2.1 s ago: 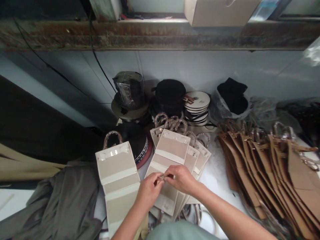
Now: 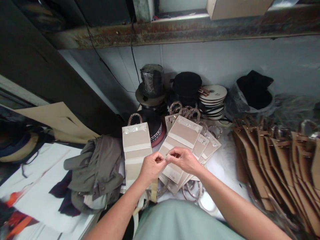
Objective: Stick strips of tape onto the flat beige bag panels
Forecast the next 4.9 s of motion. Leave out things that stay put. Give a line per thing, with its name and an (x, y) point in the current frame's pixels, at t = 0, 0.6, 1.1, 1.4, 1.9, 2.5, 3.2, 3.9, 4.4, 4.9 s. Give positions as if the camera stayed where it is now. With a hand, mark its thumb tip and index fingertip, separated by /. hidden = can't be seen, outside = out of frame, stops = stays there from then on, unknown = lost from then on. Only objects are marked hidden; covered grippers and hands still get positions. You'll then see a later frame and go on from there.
long strip of cream tape: (161, 167) (159, 179) (163, 169) (175, 159) (174, 159) (175, 160) (175, 169) (176, 159) (175, 156) (173, 156)
left hand: (168, 160)/(163, 163) (167, 160)/(169, 162) (166, 156)/(168, 159) (174, 157)/(176, 160) (172, 162)/(177, 157) (173, 161)/(171, 151) (175, 168)/(175, 169) (174, 161)/(176, 164) (173, 157)/(175, 158) (172, 159)/(175, 156)
right hand: (169, 157)/(168, 157) (172, 156)/(169, 154) (173, 155)/(172, 156) (184, 130)/(183, 132) (188, 121)/(189, 120) (187, 128)/(190, 119) (180, 161)/(179, 163) (181, 156)/(179, 159) (181, 118)/(181, 121) (183, 115)/(184, 115)

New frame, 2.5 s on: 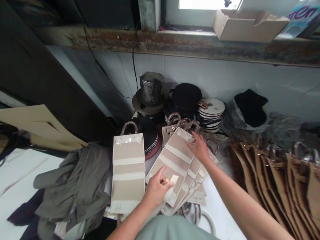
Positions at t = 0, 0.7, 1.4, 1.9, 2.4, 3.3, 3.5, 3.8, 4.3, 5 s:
beige bag panel with handles: (171, 165) (171, 165) (171, 165) (171, 165) (171, 165) (171, 165) (171, 165) (175, 162) (174, 163) (178, 168)
long strip of cream tape: (173, 181) (173, 195) (174, 181) (172, 176) (170, 175) (179, 189) (182, 196) (157, 196) (155, 179) (164, 185)
left hand: (170, 183)/(168, 169) (173, 194)/(173, 195) (172, 183)/(174, 187) (170, 176)/(172, 178) (168, 179)/(172, 175) (176, 190)/(178, 195) (182, 196)/(183, 201) (170, 171)/(170, 173) (167, 153)/(167, 155) (170, 165)/(170, 168)
right hand: (187, 143)/(190, 134) (179, 187)/(178, 189) (179, 178)/(178, 181) (181, 132)/(180, 134) (182, 128)/(183, 128) (183, 190)/(181, 191) (194, 177)/(191, 180) (208, 157)/(205, 158) (202, 154)/(205, 151) (207, 153)/(204, 153)

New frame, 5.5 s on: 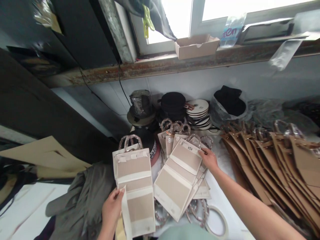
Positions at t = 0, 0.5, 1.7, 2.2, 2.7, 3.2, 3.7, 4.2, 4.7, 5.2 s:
beige bag panel with handles: (178, 177) (179, 171) (179, 171) (179, 171) (179, 171) (179, 171) (179, 171) (180, 175) (189, 193) (190, 201)
long strip of cream tape: (123, 212) (162, 191) (175, 179) (174, 182) (174, 185) (181, 185) (170, 197) (170, 188) (173, 173) (190, 195)
left hand: (124, 188)/(124, 191) (164, 183)/(165, 178) (175, 173)/(177, 175) (175, 179)/(175, 170) (174, 186)/(174, 188) (180, 186)/(185, 189) (170, 172)/(171, 173) (170, 171)/(171, 171) (174, 171)/(175, 172) (195, 177)/(193, 164)
right hand: (200, 151)/(200, 150) (189, 165)/(188, 163) (192, 146)/(191, 148) (195, 143)/(196, 142) (178, 183)/(176, 186) (188, 175)/(187, 178) (185, 140)/(184, 142) (186, 139)/(187, 139) (206, 155)/(207, 158) (208, 169)/(206, 168)

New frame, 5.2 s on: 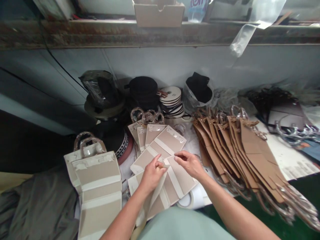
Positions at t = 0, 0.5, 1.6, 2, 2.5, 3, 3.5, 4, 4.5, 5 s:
long strip of cream tape: (159, 187) (166, 181) (173, 164) (172, 164) (173, 163) (173, 163) (175, 158) (175, 161) (176, 160) (175, 166)
left hand: (165, 168)/(163, 156) (171, 166)/(171, 166) (174, 158)/(175, 160) (172, 157)/(173, 158) (172, 157)/(173, 158) (175, 157)/(176, 158) (175, 155)/(177, 156) (176, 156)/(177, 157) (176, 157)/(177, 156) (176, 160)/(174, 152)
right hand: (176, 158)/(174, 157) (172, 161)/(171, 162) (182, 138)/(183, 140) (180, 139)/(183, 141) (180, 140)/(182, 142) (175, 149)/(177, 152) (177, 148)/(177, 150) (183, 138)/(182, 140) (184, 137)/(185, 137) (183, 139)/(187, 136)

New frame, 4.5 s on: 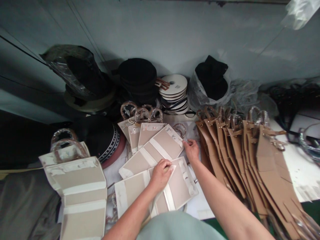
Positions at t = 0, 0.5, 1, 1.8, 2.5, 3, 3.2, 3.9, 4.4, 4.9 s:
long strip of cream tape: (171, 173) (170, 181) (169, 182) (166, 188) (165, 181) (166, 177) (168, 174) (164, 179) (162, 189) (168, 191)
left hand: (171, 169)/(173, 169) (172, 174)/(170, 161) (171, 178)/(172, 166) (170, 176)/(169, 166) (164, 181)/(165, 183) (166, 176)/(168, 180) (167, 175)/(169, 180) (164, 174)/(166, 175) (166, 175)/(167, 172) (172, 176)/(169, 166)
right hand: (184, 141)/(186, 141) (183, 145)/(188, 140) (185, 142)/(184, 146) (179, 163)/(178, 157) (172, 171)/(169, 158) (169, 172)/(171, 174) (174, 156)/(174, 160) (173, 137)/(173, 138) (176, 136)/(176, 134) (178, 152)/(175, 149)

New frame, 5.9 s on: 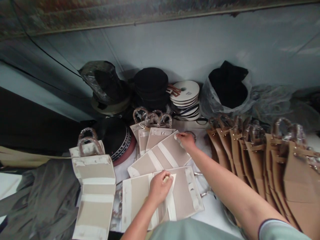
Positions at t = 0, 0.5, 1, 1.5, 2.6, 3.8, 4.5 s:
beige bag panel with handles: (161, 156) (161, 156) (161, 156) (161, 156) (165, 156) (170, 160) (170, 160)
long strip of cream tape: (169, 191) (168, 190) (169, 195) (170, 197) (155, 187) (158, 184) (157, 199)
left hand: (171, 178)/(172, 179) (169, 182)/(172, 176) (170, 181)/(170, 183) (173, 183)/(174, 185) (159, 157)/(161, 158) (163, 160)/(163, 162) (165, 171)/(161, 163)
right hand: (177, 134)/(176, 136) (176, 136)/(177, 136) (178, 143)/(176, 142) (177, 178)/(174, 180) unknown

